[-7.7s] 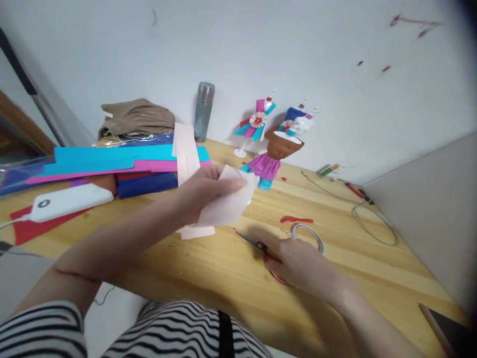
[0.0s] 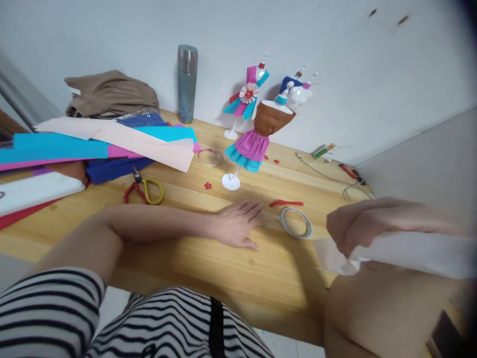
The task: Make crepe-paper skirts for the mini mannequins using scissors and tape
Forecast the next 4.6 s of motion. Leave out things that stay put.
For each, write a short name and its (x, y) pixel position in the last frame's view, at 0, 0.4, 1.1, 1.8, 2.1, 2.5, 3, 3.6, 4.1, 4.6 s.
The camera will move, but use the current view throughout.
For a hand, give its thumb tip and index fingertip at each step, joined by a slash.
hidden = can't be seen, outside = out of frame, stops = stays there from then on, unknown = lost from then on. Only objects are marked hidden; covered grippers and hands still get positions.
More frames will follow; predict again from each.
short pale pink crepe-paper strip: (384, 252) (315, 216) (247, 270) (242, 273) stops
white tape roll: (296, 223) (296, 223) (293, 220) (273, 212) (246, 206) (245, 206) (255, 206) (251, 213) (238, 175) (221, 148)
left hand: (259, 247)/(264, 214) (257, 203)/(265, 203) (205, 226)/(201, 232) (225, 200)/(233, 198) (229, 215)/(241, 203) (227, 200)/(230, 200) (216, 179)/(209, 189) (229, 191)/(232, 197) (219, 173)/(212, 184) (203, 146)/(198, 162)
right hand: (376, 246)/(351, 259) (310, 213)/(304, 214) (292, 229)/(294, 228) (285, 223)/(288, 231) (260, 216)/(264, 224) (262, 218)/(266, 225) (275, 221)/(275, 227) (276, 230)/(274, 232) (277, 205)/(262, 194) (257, 205)/(248, 192)

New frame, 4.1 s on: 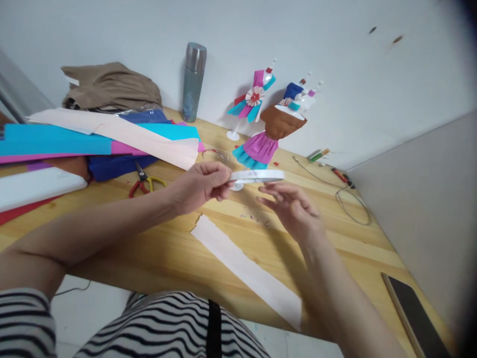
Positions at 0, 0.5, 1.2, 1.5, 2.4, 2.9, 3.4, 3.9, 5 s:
white tape roll: (256, 177) (244, 151) (241, 127) (233, 130) (237, 199) (234, 213) (211, 182) (207, 190) (207, 194)
left hand: (235, 174)/(227, 184) (225, 147)/(216, 163) (210, 120)/(204, 143) (203, 118)/(203, 144) (232, 198)/(234, 201) (226, 214)/(226, 215) (208, 188)/(206, 190) (210, 182)/(203, 194) (216, 192)/(205, 199)
right hand: (288, 207)/(272, 196) (262, 206)/(253, 193) (234, 208)/(226, 200) (201, 210)/(190, 201) (248, 202)/(239, 207) (247, 207)/(238, 209) (212, 228)/(215, 229) (227, 229)/(227, 212) unknown

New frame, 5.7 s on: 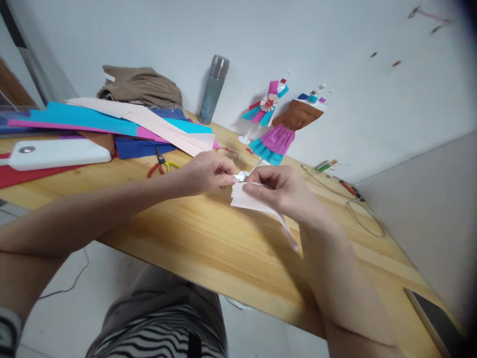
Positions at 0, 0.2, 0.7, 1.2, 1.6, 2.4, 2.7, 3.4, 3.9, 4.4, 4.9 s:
short pale pink crepe-paper strip: (265, 206) (264, 207) (267, 204) (263, 205) (260, 209) (257, 211) (257, 210) (253, 211) (244, 218) (248, 222) (266, 214)
white tape roll: (237, 177) (240, 178) (245, 178) (244, 177) (242, 177) (233, 177) (236, 176) (232, 164) (230, 163) (233, 168) (246, 165)
left hand: (233, 180)/(230, 187) (233, 182)/(232, 187) (237, 185)/(240, 192) (236, 188)/(237, 192) (239, 189)/(237, 193) (228, 192)/(232, 192) (226, 186)/(234, 191) (230, 172)/(237, 178) (231, 175)/(232, 184) (227, 170)/(230, 180) (236, 171)/(236, 181)
right hand: (243, 187)/(250, 195) (243, 190)/(253, 197) (246, 187)/(262, 195) (245, 186)/(260, 195) (243, 189)/(254, 198) (240, 197)/(243, 196) (243, 195)/(246, 195) (244, 191)/(232, 195) (239, 194)/(223, 197) (242, 201)/(225, 199) (255, 195)/(247, 175)

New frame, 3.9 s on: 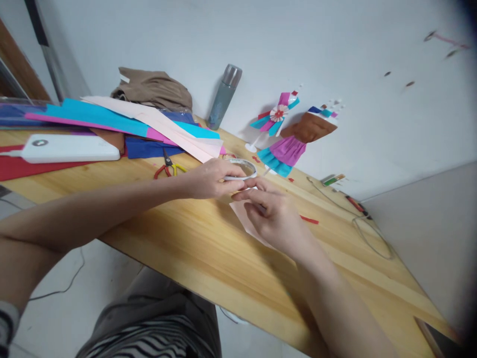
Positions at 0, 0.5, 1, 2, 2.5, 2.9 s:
short pale pink crepe-paper strip: (255, 229) (259, 234) (279, 227) (282, 222) (254, 212) (250, 212)
white tape roll: (240, 170) (243, 176) (258, 174) (251, 180) (247, 178) (245, 180)
left hand: (241, 182)/(241, 192) (237, 177)/(239, 188) (247, 179)/(246, 189) (246, 187)/(244, 198) (245, 191)/(244, 199) (242, 193)/(237, 202)
right hand: (249, 203)/(231, 205) (251, 210)/(234, 207) (266, 206)/(258, 184) (259, 196)/(267, 212) (252, 195)/(261, 212) (250, 199)/(256, 214)

